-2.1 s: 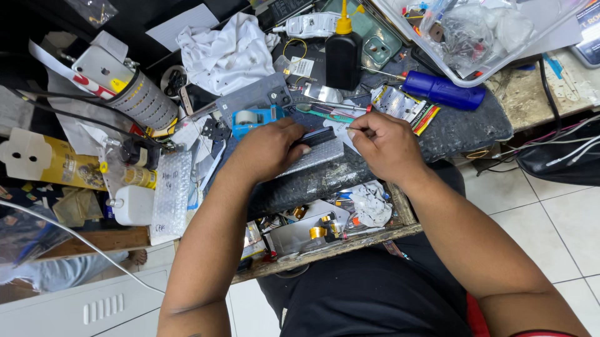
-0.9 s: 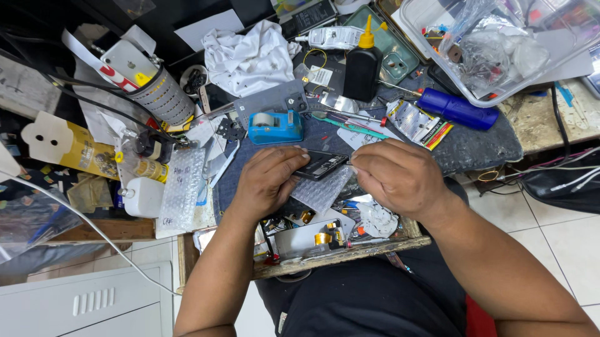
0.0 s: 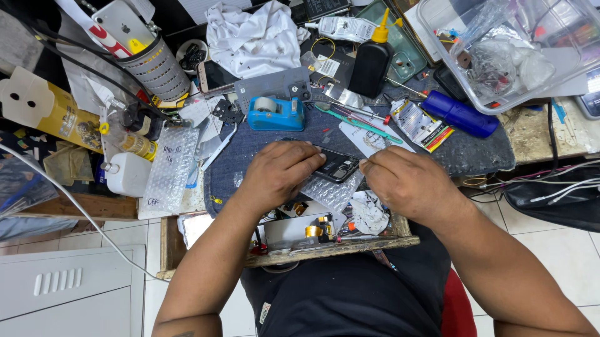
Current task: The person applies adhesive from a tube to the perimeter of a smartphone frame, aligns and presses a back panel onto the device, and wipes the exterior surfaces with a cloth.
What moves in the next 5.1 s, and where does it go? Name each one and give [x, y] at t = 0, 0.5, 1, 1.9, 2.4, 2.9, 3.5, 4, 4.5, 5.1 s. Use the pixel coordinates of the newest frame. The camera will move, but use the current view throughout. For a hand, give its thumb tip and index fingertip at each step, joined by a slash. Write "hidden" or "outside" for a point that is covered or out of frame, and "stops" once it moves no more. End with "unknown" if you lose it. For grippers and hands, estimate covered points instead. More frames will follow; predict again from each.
black smartphone frame: [330, 165] [323, 172] [327, 173] [301, 187] [308, 190] hidden hidden hidden hidden hidden
bubble wrap sleeve marked Smart 9: [331, 190] [328, 200] [332, 199] [304, 202] [301, 189] [329, 196] [376, 154] [361, 146] [353, 149] [359, 149]
left hand: [309, 173]/[322, 158] [305, 180]/[316, 165] [312, 178]/[323, 166] [269, 194]/[270, 165] [309, 236]/[302, 202] [344, 242]/[324, 213] [297, 210]/[285, 191] [298, 180]/[293, 170] [273, 177]/[274, 176] [266, 179]/[268, 180]
right hand: [365, 173]/[374, 178] [370, 185]/[360, 175] [365, 178]/[361, 170] [313, 218]/[317, 166] [315, 223]/[313, 178] [359, 187]/[316, 182] [412, 146]/[349, 143] [391, 138]/[338, 132] [383, 144]/[330, 133] [387, 146]/[340, 136]

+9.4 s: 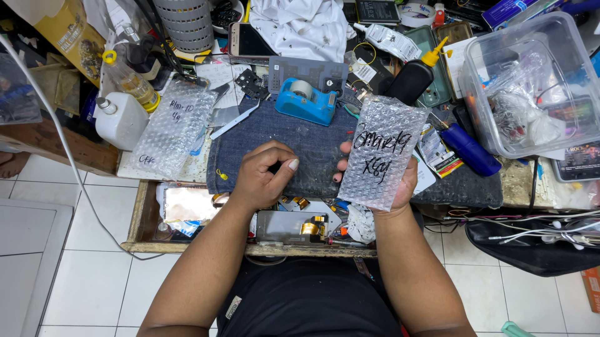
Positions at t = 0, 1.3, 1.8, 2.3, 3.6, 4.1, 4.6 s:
bubble wrap sleeve marked Smart 9: [382, 153] [325, 188] stops
gray phone back panel: [307, 73] [307, 73] [307, 73] [307, 73] [307, 73] [307, 73] [321, 82]
left hand: [296, 161]/[294, 163] [318, 211]/[318, 189] [349, 272]/[352, 257] [328, 261]/[329, 254] [322, 244]/[318, 224] [286, 194]/[284, 190] [293, 75]/[300, 68]
right hand: [415, 152]/[362, 133] [459, 220]/[397, 174] [494, 265]/[421, 232] [483, 289]/[409, 245] [330, 251]/[328, 242] [347, 246]/[349, 250] [355, 238]/[352, 224]

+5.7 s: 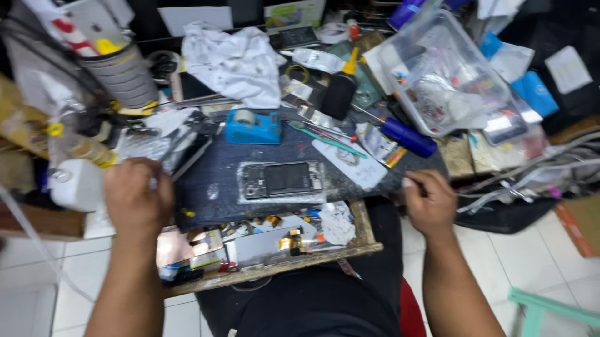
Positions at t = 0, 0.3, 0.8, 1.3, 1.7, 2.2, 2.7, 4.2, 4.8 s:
gray phone back panel: [187, 150] [193, 151] [198, 147] [209, 154] stops
yellow and silver adhesive tube: [380, 145] [380, 145] [380, 145] [380, 145] [380, 145] [380, 145] [391, 135] [323, 235] [319, 234]
left hand: [161, 169]/[160, 169] [181, 174]/[180, 168] [193, 179]/[189, 169] [196, 179]/[195, 172] [208, 191]/[201, 180] [223, 208]/[218, 202] [232, 226]/[230, 222] [331, 247]/[333, 231] [315, 247]/[310, 222]
right hand: [409, 180]/[411, 174] [390, 187]/[391, 184] [348, 190]/[351, 183] [362, 179]/[364, 172] [380, 167]/[382, 163] [407, 180]/[408, 174] [414, 150]/[412, 138] [341, 237]/[343, 223] [344, 237]/[348, 232]

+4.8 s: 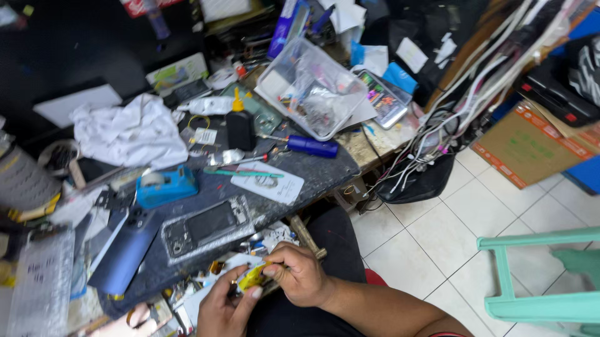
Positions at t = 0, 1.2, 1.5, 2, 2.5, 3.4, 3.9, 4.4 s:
yellow and silver adhesive tube: [252, 276] [197, 274] [176, 266] [167, 260] [174, 260] [151, 209] [147, 214] [147, 217]
left hand: [255, 289]/[243, 268] [181, 292]/[183, 292] [170, 291]/[161, 280] [164, 285]/[153, 277] [156, 287]/[147, 278] [148, 283]/[149, 280] [156, 284]/[151, 281] [157, 283]/[152, 282]
right hand: [267, 269]/[270, 262] [220, 278]/[218, 268] [205, 270]/[193, 259] [196, 265]/[184, 253] [192, 269]/[182, 255] [164, 212]/[161, 202] [163, 216]/[160, 206] [162, 217]/[159, 208]

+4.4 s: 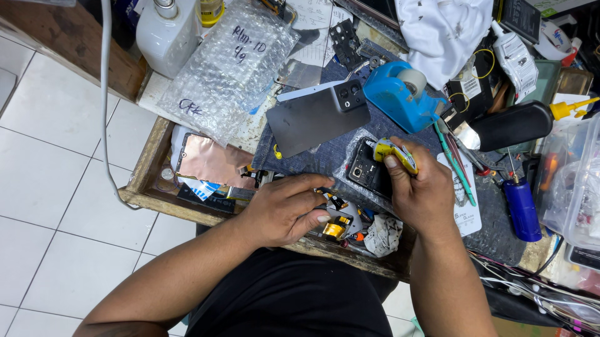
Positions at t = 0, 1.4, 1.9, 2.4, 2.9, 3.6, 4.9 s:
yellow and silver adhesive tube: [395, 154] [391, 158] [389, 165] [388, 169] [385, 175] [383, 181] [393, 191]
right hand: [387, 156]/[393, 141] [384, 158]/[389, 144] [380, 166]/[387, 154] [379, 172]/[386, 160] [377, 178]/[382, 163] [375, 184]/[379, 169] [383, 194]/[385, 178]

